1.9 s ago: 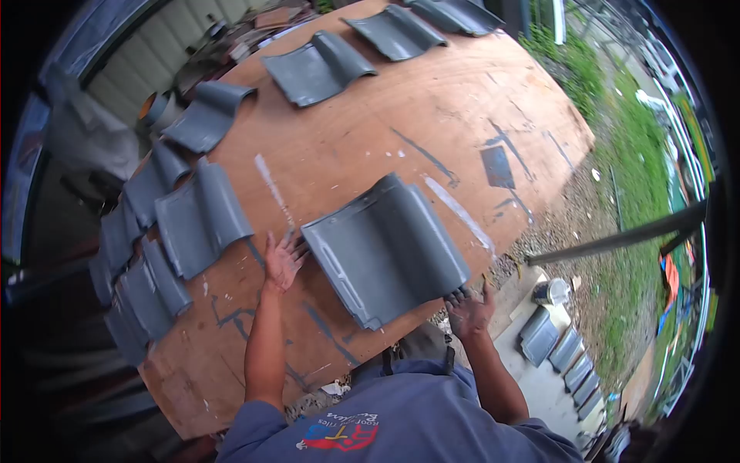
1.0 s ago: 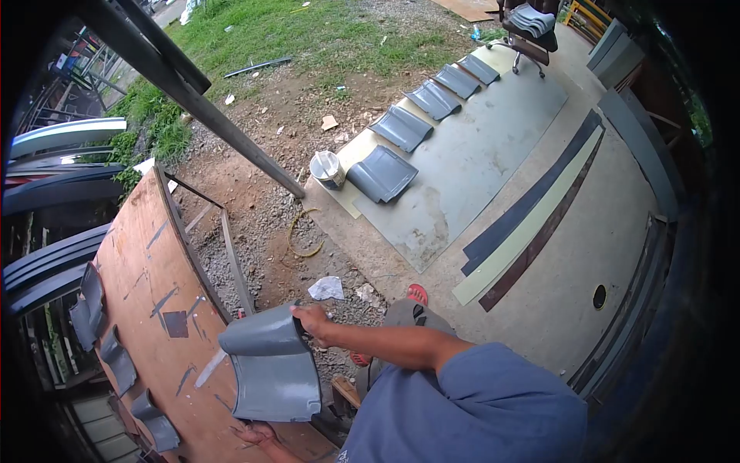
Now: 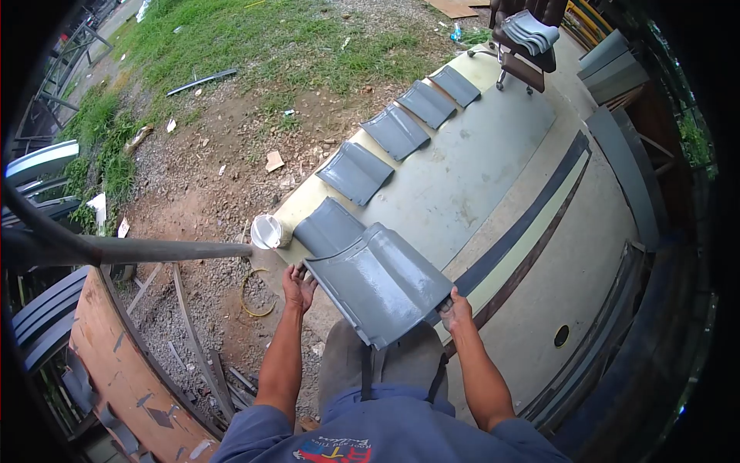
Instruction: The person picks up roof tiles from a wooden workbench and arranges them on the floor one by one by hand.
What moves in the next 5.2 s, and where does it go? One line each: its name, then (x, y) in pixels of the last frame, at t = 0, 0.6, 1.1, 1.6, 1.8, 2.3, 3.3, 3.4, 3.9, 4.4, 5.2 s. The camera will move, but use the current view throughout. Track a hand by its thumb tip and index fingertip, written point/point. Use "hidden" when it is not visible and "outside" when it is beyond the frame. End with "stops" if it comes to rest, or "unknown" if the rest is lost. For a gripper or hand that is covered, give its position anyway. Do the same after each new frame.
gray curved roof tile: (379, 285) (412, 222) (408, 207) stops
left hand: (290, 266)/(306, 260) (361, 200)/(367, 207) (366, 194)/(373, 198) (384, 223)/(386, 232) (393, 258)/(394, 267) (375, 441)/(370, 443) outside outside outside outside outside
right hand: (453, 288)/(446, 289) (459, 218)/(455, 220) (446, 205)/(442, 209) (465, 262)/(469, 264) (493, 291)/(498, 293) (509, 325)/(510, 323) outside outside outside outside outside

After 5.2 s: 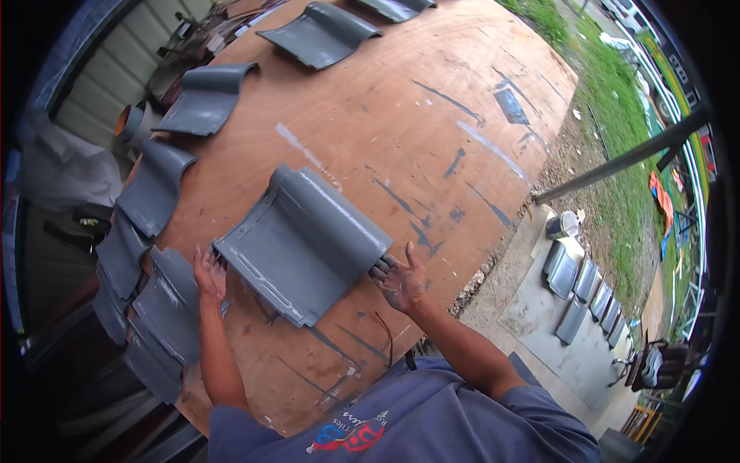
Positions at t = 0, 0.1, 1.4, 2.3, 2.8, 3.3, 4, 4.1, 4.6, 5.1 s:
gray curved roof tile: (302, 245) (318, 250) (599, 351) (615, 353) (600, 351) (592, 343) stops
left hand: (196, 247)/(217, 240) (209, 249)/(228, 240) (607, 300)/(606, 301) (633, 318)/(631, 320) (613, 323)/(611, 326) (603, 320)/(602, 320) (605, 325)/(596, 321) (603, 330)/(594, 327) (598, 336)/(596, 335) (645, 344)/(641, 334)
right hand: (412, 243)/(372, 252) (432, 252)/(392, 257) (625, 395)/(615, 383) (625, 388)/(610, 385) (610, 375)/(600, 375) (601, 366)/(591, 364) (583, 384)/(574, 390) (578, 395)/(572, 401) (602, 401)/(601, 404) (645, 319)/(635, 323)

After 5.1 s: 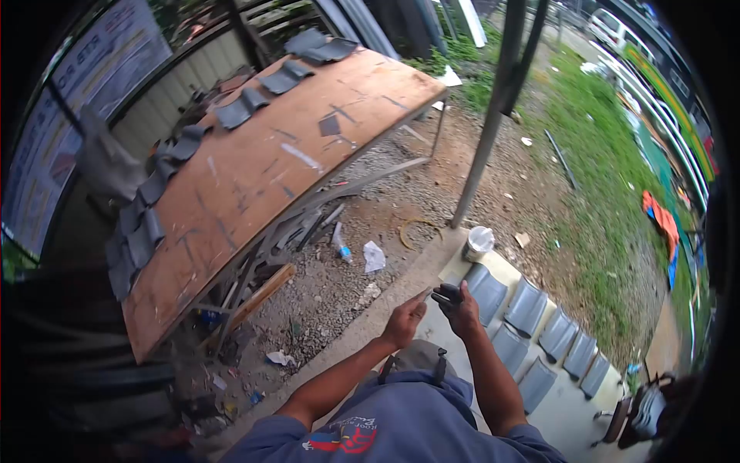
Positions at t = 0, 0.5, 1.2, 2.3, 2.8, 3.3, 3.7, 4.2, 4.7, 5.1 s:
gray curved roof tile: (240, 108) (240, 108) (240, 108) (241, 108) (261, 129) (283, 126) (326, 139) (424, 229) (498, 317) (547, 359)
left hand: (426, 305)/(426, 293) (319, 184)/(309, 180) (240, 149)/(255, 147) (220, 127)/(234, 129) (219, 143)/(231, 146) (236, 137)/(249, 138) (276, 125)/(291, 127) (383, 161)/(395, 172) (498, 240)/(502, 254) (547, 297)/(544, 302)
right hand: (465, 285)/(444, 290) (331, 173)/(313, 182) (320, 113)/(306, 127) (269, 95)/(264, 108) (299, 115)/(292, 132) (326, 120)/(312, 126) (377, 145)/(363, 149) (472, 271)/(458, 266) (502, 394)/(491, 378) (518, 435)/(504, 417)

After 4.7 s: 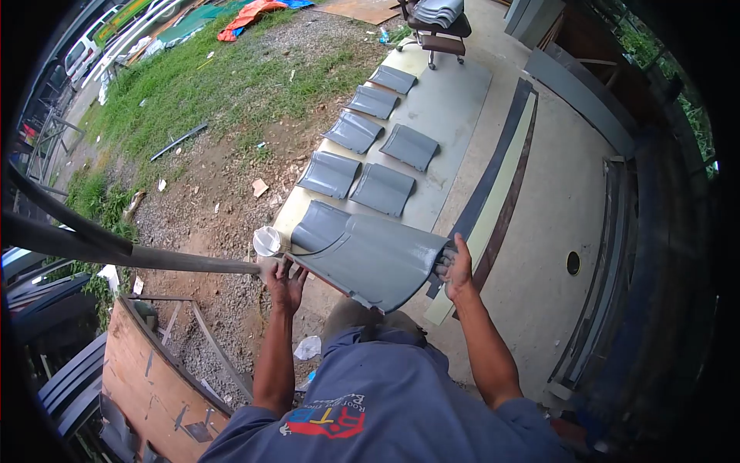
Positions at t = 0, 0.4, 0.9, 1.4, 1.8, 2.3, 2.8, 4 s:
gray curved roof tile: (370, 262) (409, 150) (495, 100) (507, 55) (478, 43) (444, 63) (428, 72) (431, 85)
left hand: (274, 264)/(289, 254) (330, 181)/(336, 185) (405, 103)/(414, 109) (443, 76)/(447, 83) (431, 69)/(436, 77) (411, 82)/(414, 89) (397, 85)/(402, 96) (462, 111)/(459, 125)
right hand: (459, 234)/(437, 246) (495, 189)/(473, 206) (531, 137)/(513, 152) (540, 93)/(529, 107) (510, 70)/(506, 89) (467, 82)/(464, 92) (455, 91)/(453, 102) (481, 81)/(485, 88)

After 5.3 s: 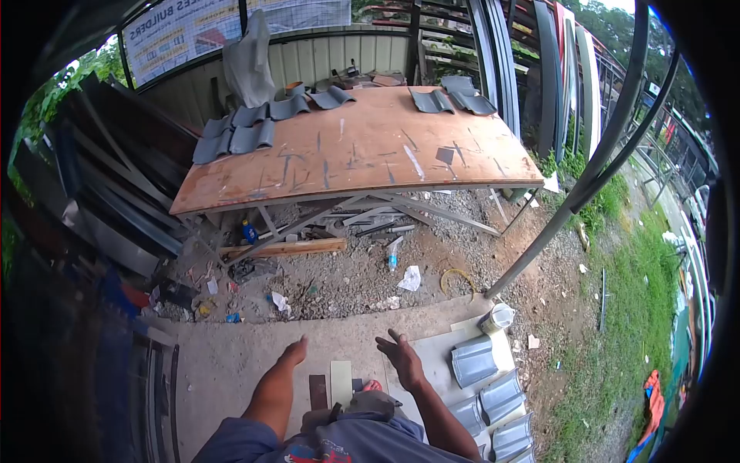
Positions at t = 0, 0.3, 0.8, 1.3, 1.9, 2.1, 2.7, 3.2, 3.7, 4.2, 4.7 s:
gray curved roof tile: (251, 138) (251, 138) (251, 138) (251, 138) (253, 134) (255, 133) (287, 148) (296, 151) (292, 160) (278, 199) (315, 267)
left hand: (306, 336)/(300, 342) (276, 385)/(271, 396) (279, 244)/(281, 254) (258, 313)/(263, 319) (262, 247)/(259, 255) (240, 247)/(234, 256) (234, 165)/(237, 169) (260, 134)/(266, 143) (255, 154)/(262, 154) (253, 170)/(263, 174) (299, 210)/(307, 219)
right hand: (405, 338)/(390, 332) (453, 302)/(446, 308) (399, 208)/(385, 218) (292, 138)/(280, 147) (274, 134)/(265, 140) (279, 133)/(269, 138) (321, 141)/(313, 152) (328, 146)/(318, 153) (320, 143)/(311, 146) (296, 194)/(294, 193) (329, 312)/(328, 296)

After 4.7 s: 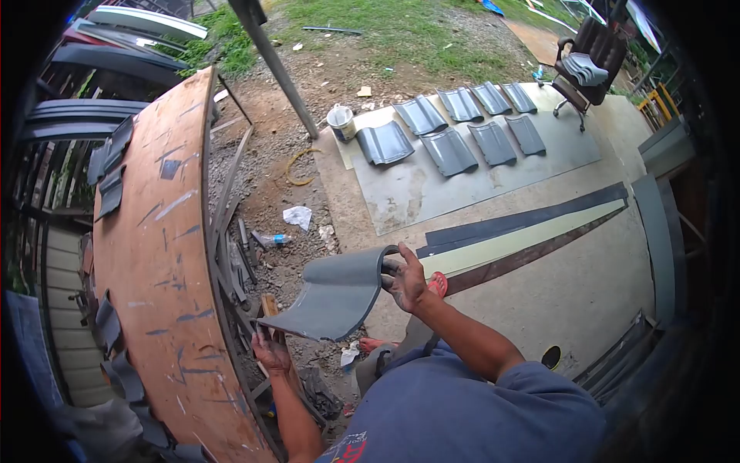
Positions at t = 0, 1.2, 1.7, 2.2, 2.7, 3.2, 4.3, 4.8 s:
gray curved roof tile: (327, 295) (424, 170) (419, 169) (409, 186) (407, 191) (407, 191) (407, 191) hidden
left hand: (253, 334)/(262, 321) (380, 143)/(384, 146) (384, 153)/(387, 154) (378, 160)/(380, 165) (368, 170)/(365, 178) (331, 230)/(328, 242) (327, 411)/(329, 412) (402, 433)/(406, 427)
right hand: (404, 243)/(376, 257) (476, 181)/(459, 186) (458, 169)/(448, 177) (445, 205)/(432, 211) (443, 217)/(433, 228) (480, 181)/(484, 186) (381, 242)/(397, 232) (227, 315)/(217, 297)

